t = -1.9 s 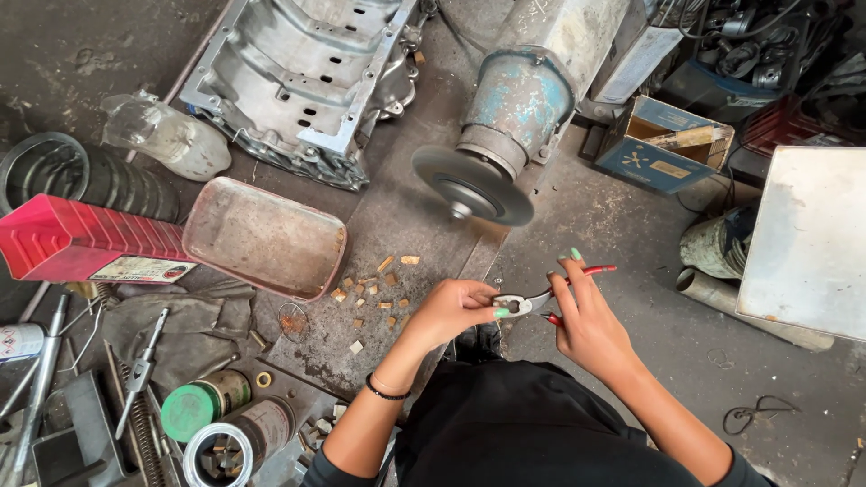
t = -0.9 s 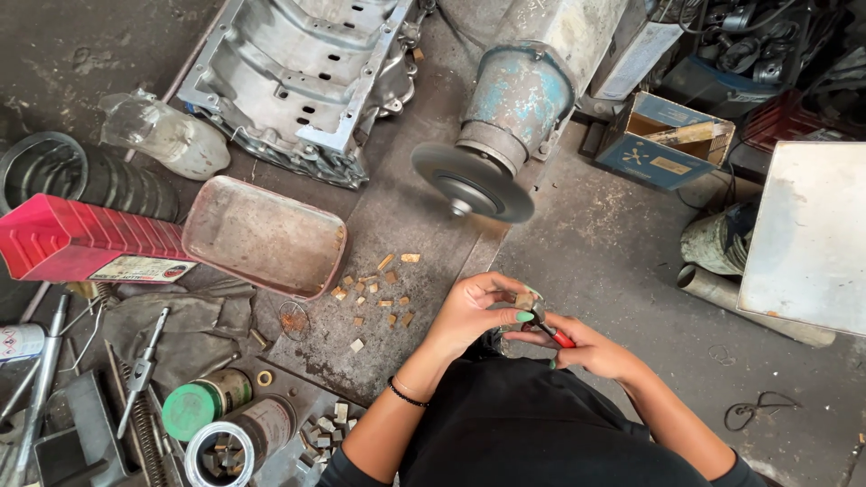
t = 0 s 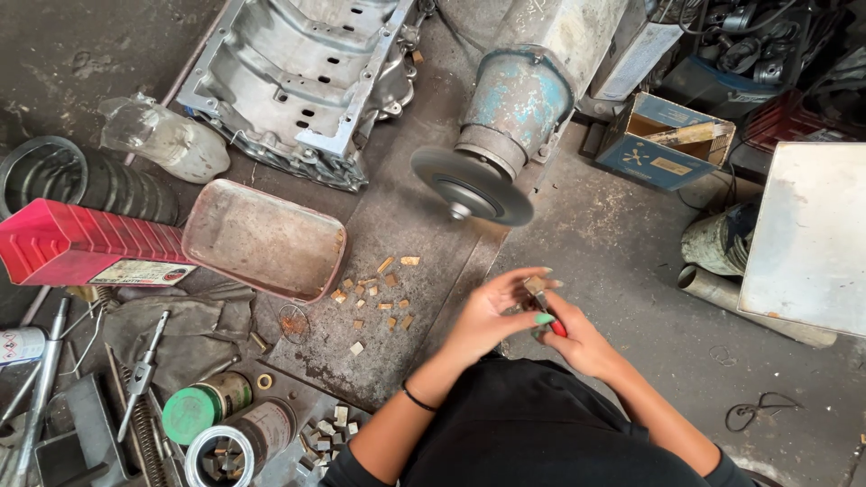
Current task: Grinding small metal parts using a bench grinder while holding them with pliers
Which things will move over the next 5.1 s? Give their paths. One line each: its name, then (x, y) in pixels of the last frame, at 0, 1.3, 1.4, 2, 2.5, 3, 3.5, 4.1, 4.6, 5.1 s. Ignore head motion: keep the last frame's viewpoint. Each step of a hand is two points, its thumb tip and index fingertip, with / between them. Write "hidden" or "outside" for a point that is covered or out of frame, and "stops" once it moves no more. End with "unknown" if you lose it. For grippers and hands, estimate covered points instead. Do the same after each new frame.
red-handled pliers: (548, 313) (546, 255) (547, 255) (538, 252) (547, 254) (547, 252) (544, 256) (562, 281) (574, 285) (587, 300)
small metal block: (534, 285) (525, 229) (526, 229) (512, 235) (525, 237) (524, 231) (520, 238) (528, 283) (538, 288) (520, 285)
left hand: (555, 323)/(552, 274) (546, 243)/(550, 271) (544, 246)/(549, 271) (539, 244)/(552, 259) (550, 243)/(565, 239) (548, 241)/(559, 258) (552, 248)/(569, 246) (536, 292)/(523, 273) (524, 297)/(530, 278) (519, 294)/(523, 278)
right hand: (538, 341)/(528, 324) (544, 264)/(559, 259) (546, 265)/(562, 259) (536, 268)/(557, 262) (544, 261)/(554, 262) (545, 264)/(557, 257) (543, 269)/(556, 265) (568, 301)/(569, 264) (590, 306)/(576, 257) (593, 320)/(578, 274)

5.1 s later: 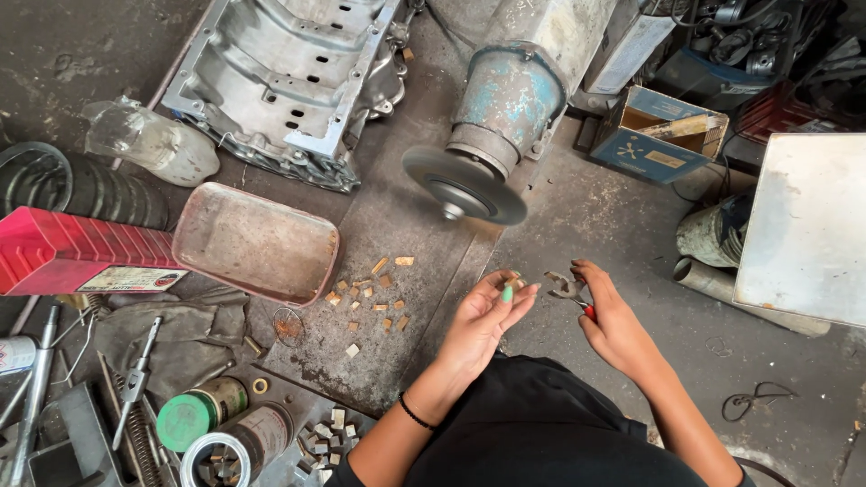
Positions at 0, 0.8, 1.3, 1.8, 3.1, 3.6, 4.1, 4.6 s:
red-handled pliers: (582, 298) (559, 320) (558, 322) (549, 261) (547, 250) (545, 239) (545, 238) (552, 244)
small metal block: (514, 284) (534, 293) (536, 296) (531, 230) (513, 233) (505, 232) (509, 231) (518, 230)
left hand: (514, 293)/(517, 277) (532, 307)/(533, 284) (535, 310)/(538, 286) (561, 256)/(561, 243) (555, 245)/(564, 232) (547, 237)/(558, 227) (547, 237)/(558, 231) (550, 247)/(557, 238)
right hand: (588, 317)/(573, 271) (558, 347)/(532, 332) (548, 333)/(545, 337) (546, 267)/(548, 258) (561, 271)/(569, 258) (562, 255)/(567, 222) (562, 257)/(569, 228) (567, 261)/(569, 241)

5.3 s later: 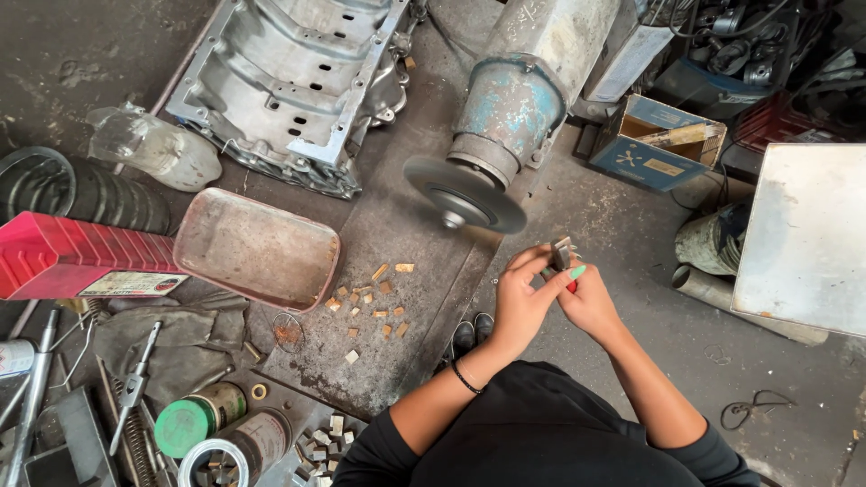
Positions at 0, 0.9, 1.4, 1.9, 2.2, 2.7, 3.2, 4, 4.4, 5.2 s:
red-handled pliers: (568, 271) (544, 262) (541, 262) (558, 299) (569, 325) (569, 322) (568, 325) (571, 320) (569, 292) (547, 261)
small metal block: (562, 245) (521, 239) (516, 239) (533, 281) (541, 319) (541, 302) (546, 302) (546, 299) (554, 263) (530, 235)
left hand: (576, 272)/(569, 254) (555, 260)/(557, 253) (551, 260)/(555, 254) (555, 306)/(551, 265) (533, 324)/(552, 312) (540, 313)/(544, 286) (548, 308)/(553, 277) (547, 310)/(554, 272) (554, 300)/(551, 264) (545, 262)/(550, 257)
right hand: (554, 279)/(558, 290) (541, 275)/(543, 275) (539, 273)/(542, 275) (547, 314)/(567, 320) (563, 334)/(583, 336) (558, 330)/(552, 333) (550, 337)/(565, 354) (555, 330)/(565, 342) (556, 303)/(567, 308) (547, 276)/(556, 261)

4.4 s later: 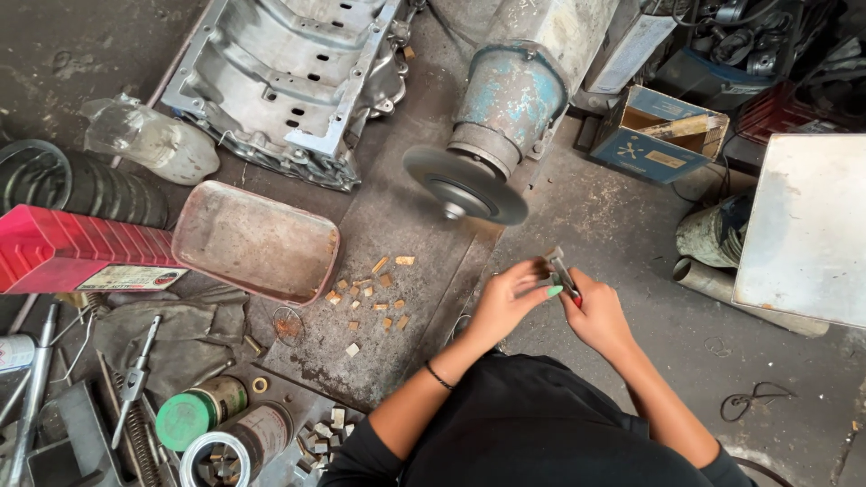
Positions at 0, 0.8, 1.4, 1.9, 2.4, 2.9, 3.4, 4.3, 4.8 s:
red-handled pliers: (568, 284) (547, 253) (544, 254) (544, 256) (561, 281) (571, 302) (564, 302) (550, 254) (535, 260)
small metal block: (553, 256) (529, 228) (523, 230) (525, 230) (545, 265) (535, 294) (531, 287) (526, 230) (506, 237)
left hand: (554, 292)/(551, 256) (545, 254)/(550, 249) (551, 250)/(558, 245) (542, 259)/(547, 247) (558, 286)/(559, 242) (536, 310)/(548, 285) (535, 298)/(535, 276) (555, 250)/(559, 241) (539, 257)/(540, 245)
right hand: (556, 296)/(567, 301) (546, 269)/(555, 253) (549, 268)/(558, 259) (541, 265)/(546, 257) (553, 289)/(568, 295) (568, 306)/(575, 309) (556, 307)/(577, 311) (563, 275)/(571, 269) (549, 280)/(557, 272)

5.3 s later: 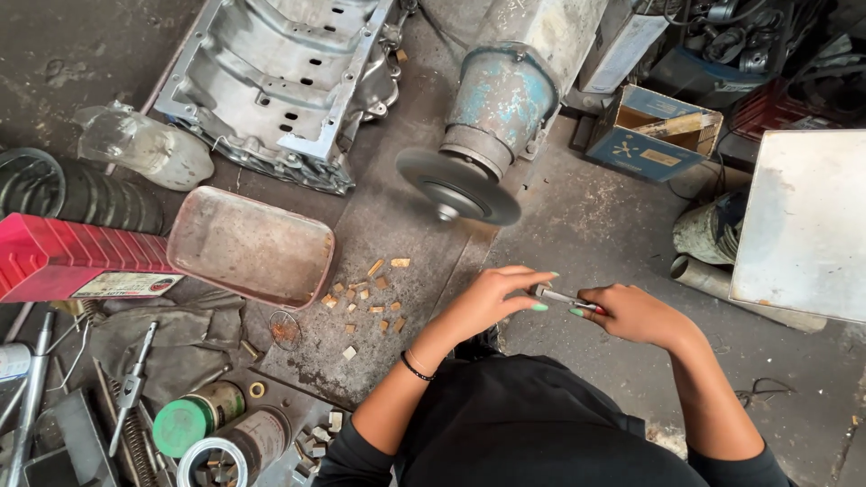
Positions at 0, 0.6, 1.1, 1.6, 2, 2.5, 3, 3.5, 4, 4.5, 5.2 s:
red-handled pliers: (571, 302) (571, 306) (570, 309) (566, 307) (565, 310) (561, 307) (560, 306) (559, 310) (552, 288) (540, 273) (541, 257)
small metal block: (539, 289) (541, 291) (544, 294) (540, 293) (540, 299) (537, 295) (537, 294) (536, 297) (540, 269) (512, 240) (508, 230)
left hand: (538, 304)/(558, 274) (544, 303)/(553, 283) (543, 309)/(556, 283) (541, 308)/(553, 286) (536, 313)/(552, 287) (541, 307)/(549, 296) (541, 307)/(551, 293) (539, 311)/(549, 293) (555, 290)/(543, 259) (534, 255)/(520, 246) (542, 247)/(542, 243)
right hand: (583, 310)/(585, 314) (569, 315)/(555, 307) (561, 323)/(552, 324) (559, 318)/(554, 322) (558, 324)/(544, 323) (557, 316)/(554, 318) (554, 316)/(550, 319) (548, 318)/(550, 325) (543, 293)/(537, 281) (551, 307)/(527, 277) (562, 295)/(532, 276)

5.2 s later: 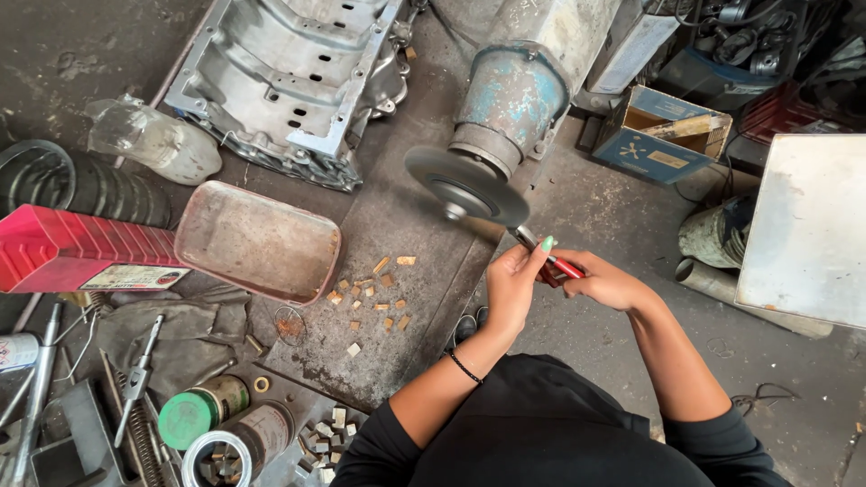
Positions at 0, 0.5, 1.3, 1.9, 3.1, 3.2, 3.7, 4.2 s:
red-handled pliers: (548, 257) (550, 257) (541, 255) (548, 255) (545, 258) (546, 258) (554, 267) (574, 287)
small metal block: (516, 229) (517, 230) (511, 227) (520, 225) (516, 229) (518, 229) (528, 239) (563, 279)
left hand: (549, 246)/(550, 242) (550, 244)/(551, 238) (540, 240)/(541, 238) (555, 241)/(554, 239) (547, 242)/(546, 236) (550, 242)/(548, 238) (560, 257)/(558, 244) (580, 283)/(579, 257)

